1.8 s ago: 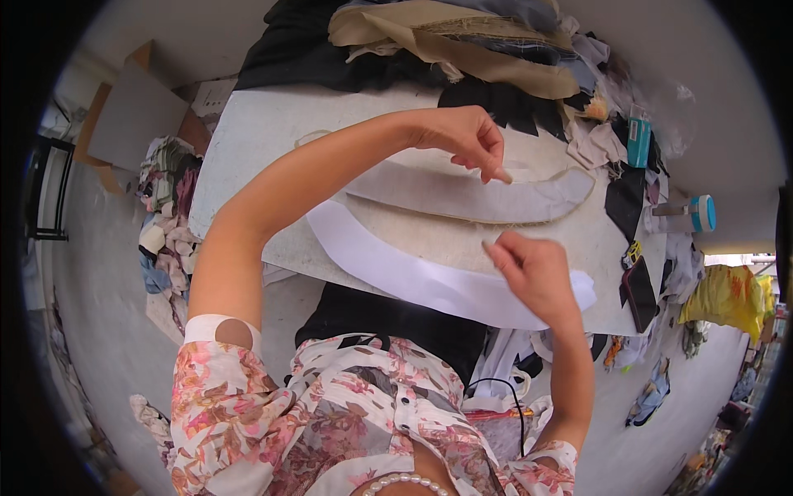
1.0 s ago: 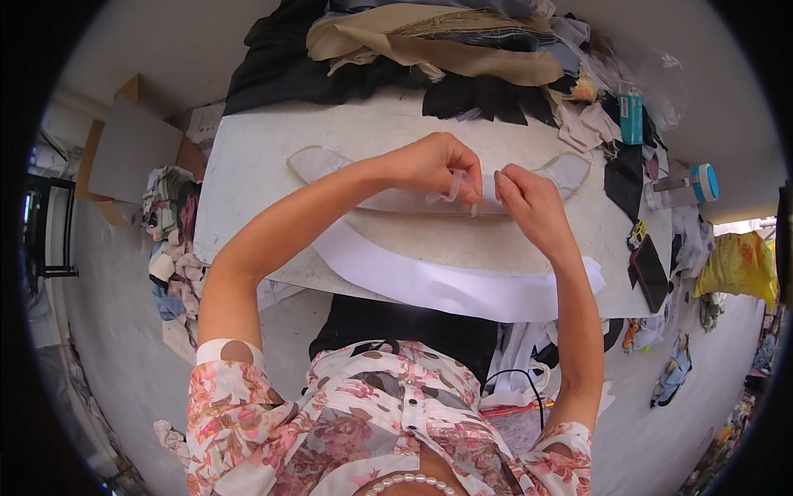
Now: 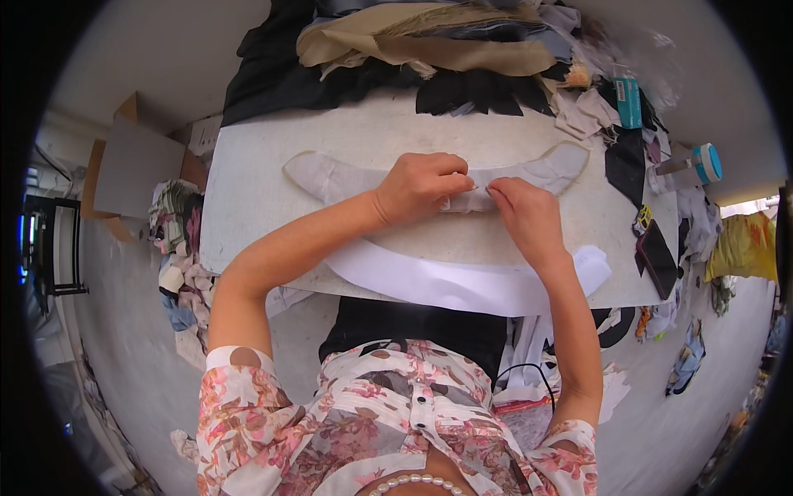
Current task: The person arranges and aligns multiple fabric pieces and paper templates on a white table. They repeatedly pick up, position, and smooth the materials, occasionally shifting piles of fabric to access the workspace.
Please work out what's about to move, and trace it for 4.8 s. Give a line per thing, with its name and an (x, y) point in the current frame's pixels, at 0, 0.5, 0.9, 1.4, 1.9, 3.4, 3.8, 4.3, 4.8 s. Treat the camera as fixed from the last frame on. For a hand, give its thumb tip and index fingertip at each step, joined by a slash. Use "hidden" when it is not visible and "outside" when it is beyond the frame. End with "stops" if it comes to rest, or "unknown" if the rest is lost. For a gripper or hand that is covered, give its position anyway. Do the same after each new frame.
bundle of curved tan strips with white interfacing: (458, 200) (461, 194) (432, 200) (432, 197) (431, 199) (458, 191) (447, 193) (447, 193) (413, 197)
left hand: (455, 189)/(464, 187) (458, 189)/(451, 187) (474, 197)/(468, 196) (468, 207)/(467, 202) (471, 201)/(465, 194) (437, 199)/(446, 196) (435, 242)/(464, 192) (378, 214)/(392, 158) (351, 188)/(358, 158)
right hand: (495, 193)/(495, 189) (491, 218)/(499, 222) (489, 220)/(496, 224) (484, 207)/(482, 184) (485, 239)/(478, 225) (502, 191)/(499, 188) (486, 208)/(479, 162) (534, 181)/(531, 140) (579, 178)/(556, 145)

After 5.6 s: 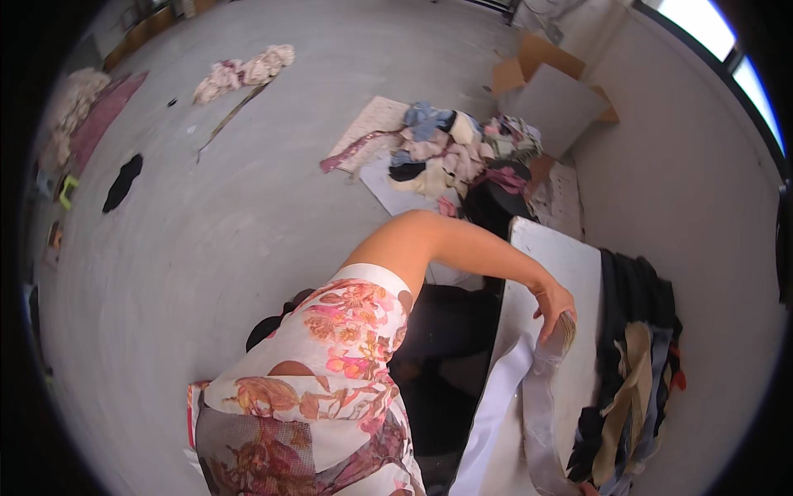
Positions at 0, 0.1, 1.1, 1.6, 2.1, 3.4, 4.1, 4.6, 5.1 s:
bundle of curved tan strips with white interfacing: (538, 415) (562, 388) (320, 171) (288, 188) (287, 214) hidden hidden hidden hidden
left hand: (540, 344)/(559, 337) (548, 319)/(565, 310) (259, 189)/(253, 186) (238, 229)/(232, 231) (235, 250)/(226, 258) (358, 137)/(357, 122) (576, 317)/(589, 321) (616, 360)/(640, 371) (618, 370)/(645, 379)
right hand: (556, 495)/(572, 484) (586, 466)/(603, 454) (393, 161)/(391, 153) (331, 161)/(328, 157) (359, 168)/(358, 163) (551, 441)/(562, 433) (569, 489)/(570, 486) (593, 447)/(594, 446) (601, 436)/(605, 435)

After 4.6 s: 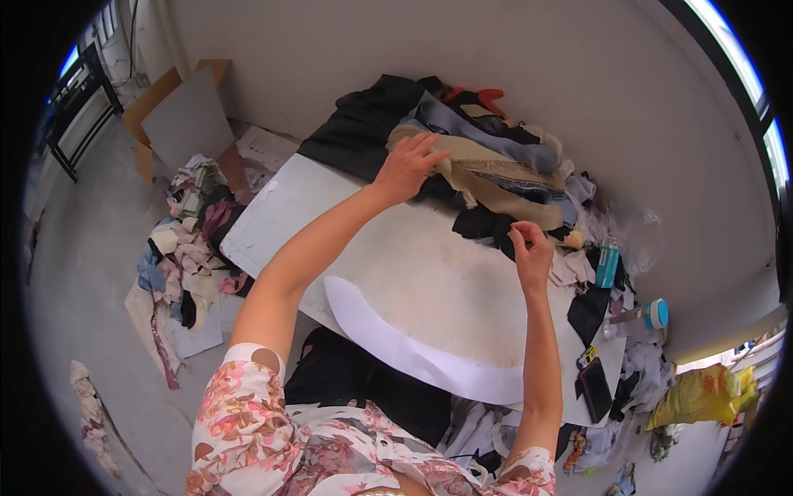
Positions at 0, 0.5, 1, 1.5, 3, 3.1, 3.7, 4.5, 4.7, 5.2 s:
stack of tan fabric strips: (481, 174) (482, 176) (475, 181) (477, 187) (470, 212) (469, 212) (452, 207) (449, 207) stops
left hand: (423, 173)/(448, 149) (440, 169)/(467, 140) (437, 177)/(467, 152) (424, 181)/(464, 165) (424, 215)/(451, 189) (424, 215)/(449, 188) (424, 202)/(432, 182) (422, 205)/(433, 182) (423, 204)/(433, 181) (424, 204)/(427, 189)
right hand: (515, 229)/(514, 226) (505, 217)/(507, 211) (478, 155)/(479, 141) (493, 184)/(506, 171) (488, 219)/(487, 195) (488, 219)/(486, 196) (462, 211)/(461, 196) (454, 213)/(457, 193) (453, 213)/(457, 192) (452, 209)/(454, 198)

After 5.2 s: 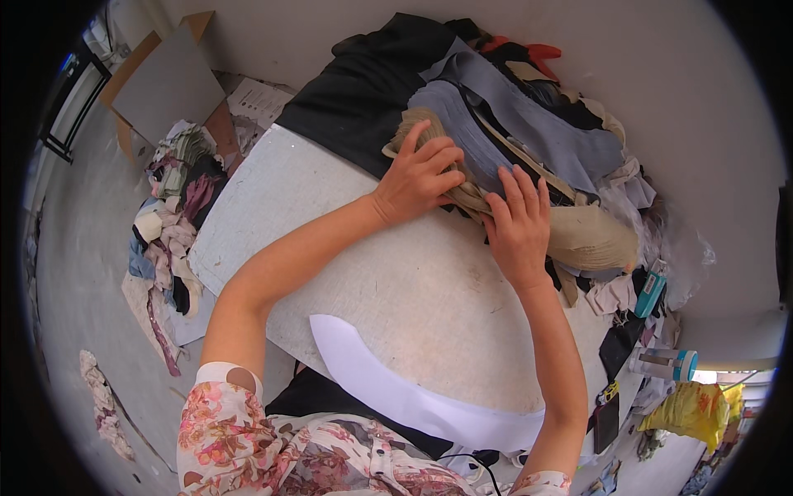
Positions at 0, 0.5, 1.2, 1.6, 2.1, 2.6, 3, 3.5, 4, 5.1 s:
stack of tan fabric strips: (477, 198) (475, 207) (511, 246) (510, 265) (511, 277) (504, 268) (500, 259) (488, 255) (523, 280) (521, 279)
left hand: (449, 197)/(456, 181) (450, 186)/(452, 187) (441, 230)/(453, 217) (415, 233)/(434, 232) (418, 249)/(427, 232) (432, 212)/(432, 192) (412, 190)/(414, 164) (417, 194)/(407, 179) (412, 196)/(427, 149) (389, 190)/(394, 186)
right hand: (488, 211)/(493, 198) (488, 218)/(489, 209) (564, 271)/(572, 271) (579, 295)/(580, 296) (592, 321)/(594, 312) (591, 312)/(600, 290) (610, 313)/(617, 286) (587, 310)/(592, 290) (458, 224)/(462, 222) (441, 252)/(448, 221)

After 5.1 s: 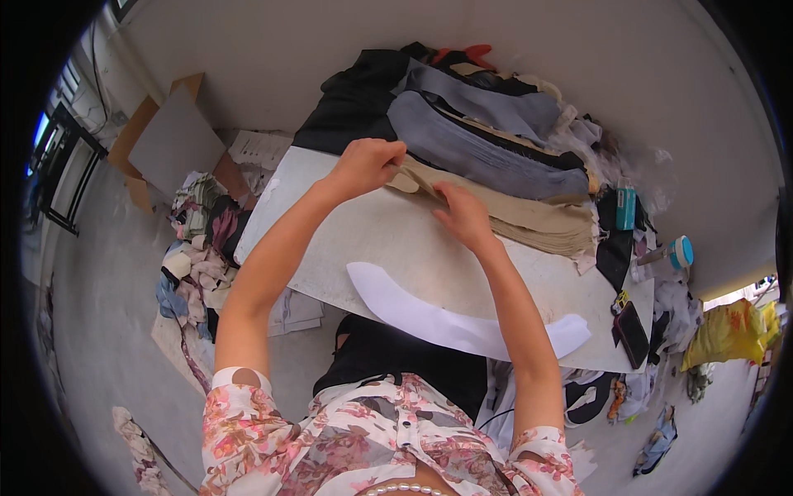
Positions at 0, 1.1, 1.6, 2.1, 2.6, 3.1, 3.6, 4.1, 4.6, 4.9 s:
single curved tan fabric strip: (477, 196) (272, 203) (305, 212) (358, 193) (391, 260) (461, 271) stops
sheer white interfacing strip: hidden hidden hidden hidden hidden hidden hidden (427, 317) (465, 329) (434, 311)
left hand: (388, 168)/(391, 163) (200, 132)/(200, 122) (287, 79)/(265, 80) (323, 82)/(345, 57) (282, 188)/(289, 164) (379, 239)/(383, 208) (405, 297)/(412, 278) (350, 273)/(351, 264) (378, 282)/(372, 258) (377, 281)/(369, 255)
right hand: (438, 212)/(437, 188) (442, 207)/(440, 198) (321, 224)/(364, 121) (377, 189)/(369, 168) (547, 304)/(539, 297) (592, 291)/(597, 280) (556, 312)/(557, 299) (426, 311)/(436, 301) (403, 291)/(406, 288) (432, 282)/(433, 280)

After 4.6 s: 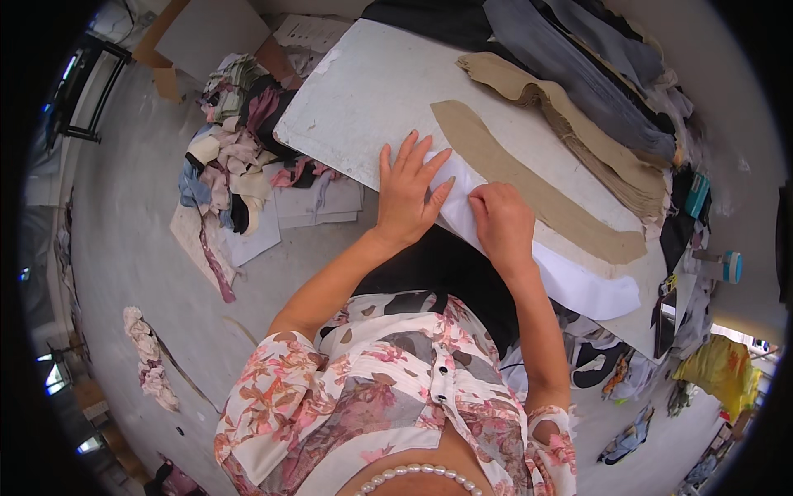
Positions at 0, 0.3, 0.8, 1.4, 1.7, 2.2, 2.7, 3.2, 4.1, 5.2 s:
sheer white interfacing strip: (533, 260) (504, 230) (521, 245) (533, 226) (528, 231) (557, 276) (520, 197) (519, 192) (529, 198) (546, 212)
left hand: (448, 182)/(445, 153) (445, 181)/(441, 149) (502, 208)/(505, 202) (476, 145)/(474, 150) (462, 143)/(457, 147) (472, 182)/(470, 187) (440, 118)/(435, 122) (434, 113)/(425, 113) (465, 178)/(487, 146) (509, 259)/(540, 210)
right hand: (474, 199)/(478, 197) (510, 197)/(511, 195) (510, 224)/(537, 171) (599, 291)/(613, 259) (603, 301)/(614, 269) (630, 354)/(643, 324) (593, 261)/(601, 242) (590, 246)/(598, 228) (586, 244)/(597, 223) (605, 241)/(616, 225)

